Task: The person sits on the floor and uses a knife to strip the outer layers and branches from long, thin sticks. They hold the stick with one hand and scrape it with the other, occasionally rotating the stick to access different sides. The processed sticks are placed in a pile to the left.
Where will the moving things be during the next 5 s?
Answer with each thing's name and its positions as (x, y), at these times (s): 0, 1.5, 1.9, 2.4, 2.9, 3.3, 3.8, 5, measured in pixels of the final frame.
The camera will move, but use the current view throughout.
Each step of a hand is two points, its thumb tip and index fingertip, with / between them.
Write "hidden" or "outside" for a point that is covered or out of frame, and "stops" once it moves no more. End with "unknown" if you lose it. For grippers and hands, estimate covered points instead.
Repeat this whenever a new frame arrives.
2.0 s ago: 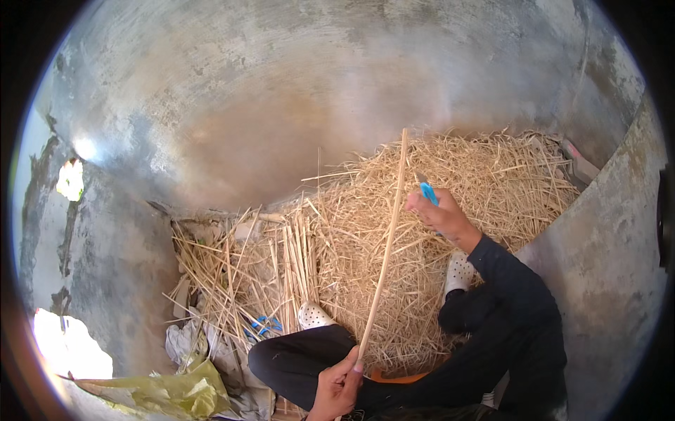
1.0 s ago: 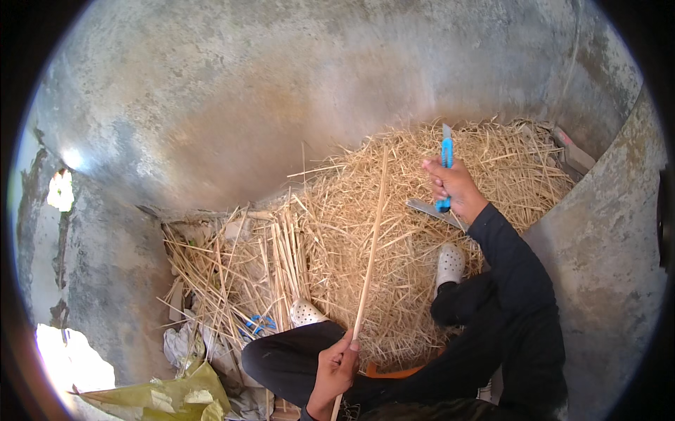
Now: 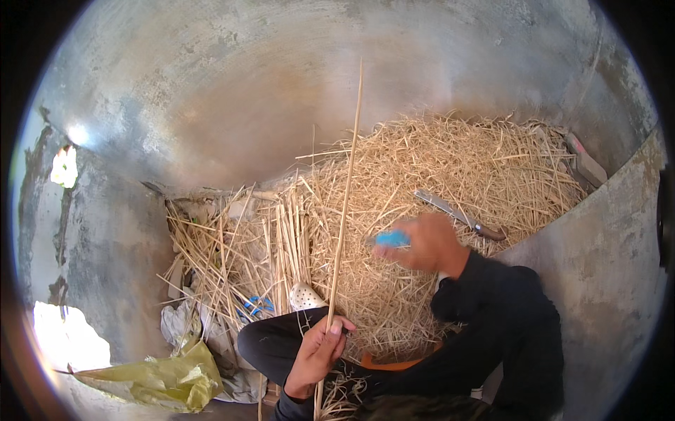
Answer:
blue utility knife: (392, 239) (383, 257) (387, 248) (391, 237) (393, 230) (380, 274) (385, 251) (378, 279)
long thin bamboo stick: (341, 242) (368, 260) (371, 262) (366, 258) (364, 253) (366, 257) stops
left hand: (340, 326)/(355, 330) (351, 373)/(350, 341) (349, 377)/(351, 345) (343, 376)/(345, 343) (341, 377)/(343, 342) (341, 378)/(343, 344) (340, 381)/(340, 348) (347, 383)/(346, 355)
right hand: (378, 256)/(406, 243) (365, 272)/(400, 258) (369, 265)/(403, 255) (371, 253)/(405, 247) (374, 245)/(408, 239) (364, 292)/(396, 272) (368, 269)/(404, 255) (364, 294)/(398, 270)

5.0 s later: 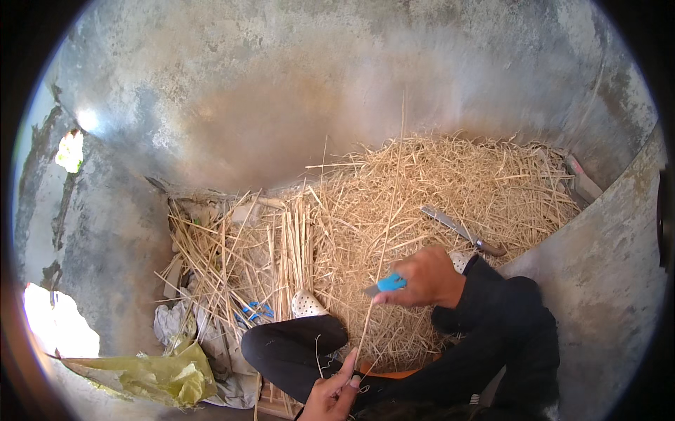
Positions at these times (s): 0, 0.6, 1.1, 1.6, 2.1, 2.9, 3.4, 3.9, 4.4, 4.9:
blue utility knife: (392, 283) (394, 273) (390, 281) (404, 239) (423, 202) (436, 187) (446, 177) (448, 60) (276, 7) (318, 246)
long thin bamboo stick: (382, 265) (382, 266) (380, 265) (379, 266) (393, 270) (426, 274) (419, 231) (410, 161) (339, 189) (194, 208)
left hand: (359, 383)/(358, 356) (354, 385)/(354, 360) (354, 388)/(353, 362) (353, 393)/(354, 368) (352, 399)/(356, 373) (357, 402)/(361, 377) (385, 339)/(385, 310) (382, 320)/(378, 302) (347, 263)/(311, 203) (193, 194)/(203, 182)
right hand: (380, 296)/(410, 276) (380, 286)/(411, 272) (377, 297)/(410, 280) (389, 254)/(419, 252) (398, 236)/(424, 237) (466, 144)/(479, 177) (425, 168)/(426, 186) (414, 48)/(410, 75) (208, 48)/(257, 75) (257, 267)/(304, 253)

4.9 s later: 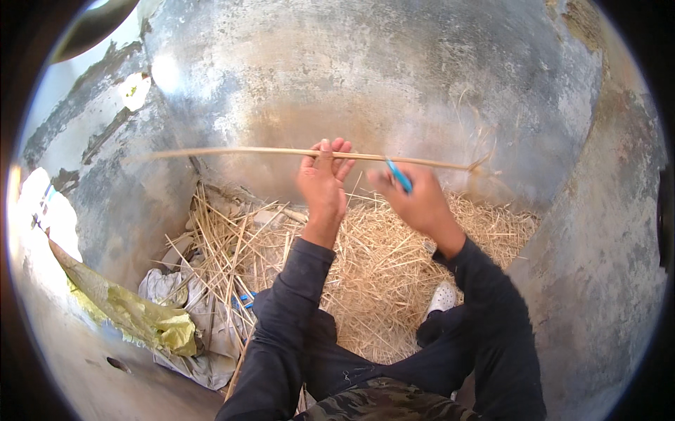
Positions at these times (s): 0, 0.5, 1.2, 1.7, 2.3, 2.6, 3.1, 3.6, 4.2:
blue utility knife: (401, 178) (465, 180) (406, 271) (429, 228) (410, 264) (464, 221) (438, 244) (417, 259) (406, 255)
long thin bamboo stick: (316, 154) (407, 205) (384, 258) (398, 274) (388, 283) (400, 282) (406, 265) (388, 269) (388, 269)
left hand: (325, 144)/(328, 143) (408, 272)/(394, 250) (366, 286)/(364, 312) (372, 312)/(361, 336) (373, 313)/(364, 338) (367, 337)/(356, 363) (384, 318)/(402, 327) (381, 292)/(392, 286) (374, 310)/(374, 291)
right hand: (372, 177)/(386, 188) (452, 161)/(440, 180) (389, 282)/(414, 275) (405, 248)/(433, 249) (396, 273)/(422, 269) (440, 218)/(450, 231) (422, 238)/(421, 250) (399, 262)/(413, 267) (390, 265)/(415, 261)

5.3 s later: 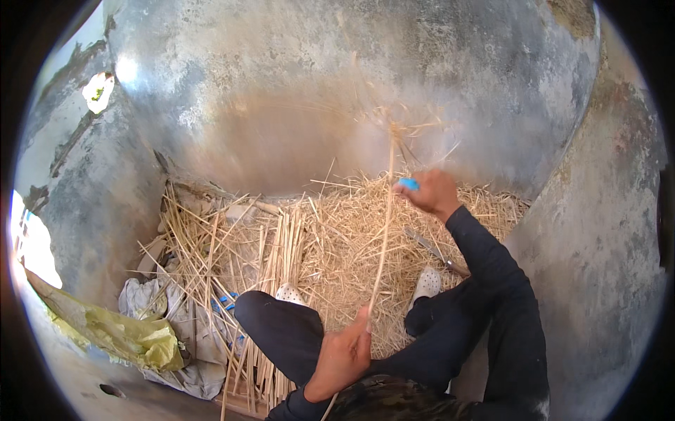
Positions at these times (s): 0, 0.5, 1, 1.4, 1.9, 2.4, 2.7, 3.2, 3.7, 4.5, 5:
blue utility knife: (408, 184) (417, 156) (370, 275) (371, 256) (371, 261) (394, 217) (396, 209) (429, 176) (389, 254) (411, 209) (416, 169)
long thin bamboo stick: (382, 263) (358, 260) (354, 272) (354, 263) (355, 260) (370, 273) (376, 278) (439, 283) (367, 280) (382, 280) (372, 268)
left hand: (366, 329)/(365, 309) (351, 305)/(357, 292) (346, 311)/(357, 295) (351, 316)/(352, 296) (356, 313)/(353, 291) (362, 335)/(359, 313) (370, 344)/(368, 322) (381, 359)/(384, 338) (361, 330)/(361, 307) (370, 366)/(365, 340) (356, 330)/(365, 316)
right hand: (393, 189)/(419, 191) (400, 150)/(424, 176) (355, 281)/(387, 269) (356, 265)/(388, 258) (356, 279)/(385, 258) (374, 232)/(396, 234) (376, 227)/(399, 231) (415, 176)/(434, 198) (373, 273)/(399, 266) (395, 214)/(419, 220) (402, 168)/(427, 180)

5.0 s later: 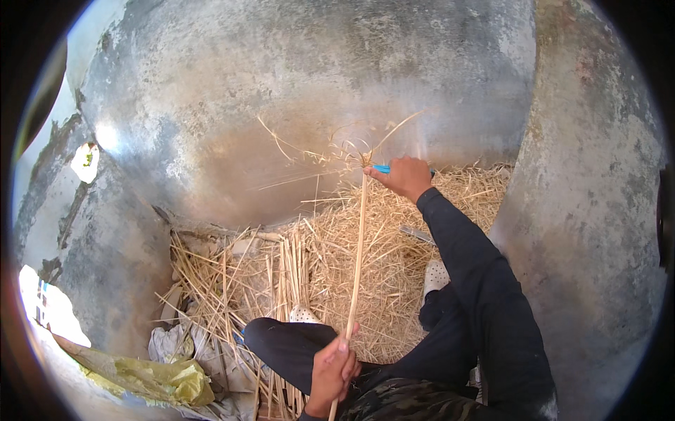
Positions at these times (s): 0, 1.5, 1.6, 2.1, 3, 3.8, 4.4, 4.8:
blue utility knife: (385, 169) (354, 274) (355, 269) (364, 265) (373, 211) (370, 258) (382, 230) (374, 242)
long thin bamboo stick: (356, 279) (335, 286) (335, 287) (350, 293) (354, 297) (355, 253) (367, 244) (362, 248)
left hand: (347, 342)/(357, 326) (337, 340)/(332, 320) (337, 339)/(333, 319) (347, 351)/(343, 331) (348, 357)/(343, 338) (349, 281)/(355, 271) (367, 285)/(363, 273) (362, 290)/(357, 278)
right hand: (369, 173)/(401, 177) (342, 289)/(373, 270) (341, 277)/(373, 263) (350, 279)/(380, 266) (358, 213)/(390, 214) (361, 259)/(384, 254) (369, 238)/(388, 234) (363, 254)/(386, 243)

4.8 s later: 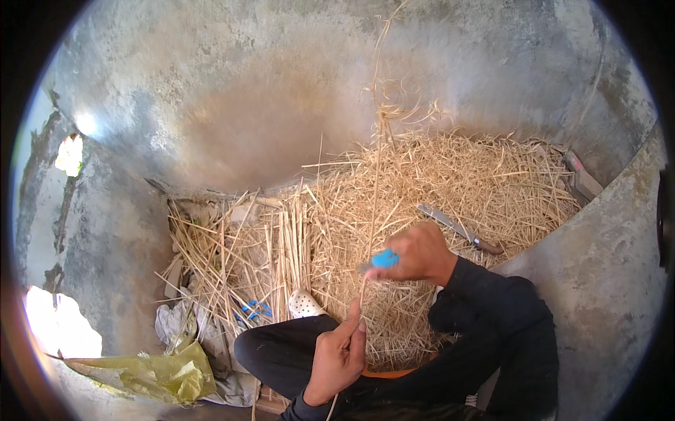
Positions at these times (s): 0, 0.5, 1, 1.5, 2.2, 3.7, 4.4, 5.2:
blue utility knife: (385, 259) (407, 216) (391, 258) (447, 179) (412, 219) (408, 217) (380, 273) (435, 180)
long thin bamboo stick: (368, 268) (384, 268) (373, 275) (388, 285) (381, 273) (380, 271) (366, 270) (390, 285)
left hand: (363, 330)/(359, 308) (372, 343)/(370, 321) (361, 349)/(358, 325) (365, 356)/(365, 335) (374, 307)/(387, 302) (361, 338)/(360, 322) (357, 324)/(354, 307) (372, 345)/(369, 338)
right hand: (368, 281)/(402, 256) (391, 226)/(415, 228) (376, 264)/(406, 254) (426, 172)/(451, 197) (385, 231)/(394, 235) (392, 228)/(421, 227) (367, 288)/(398, 271) (419, 179)/(448, 198)

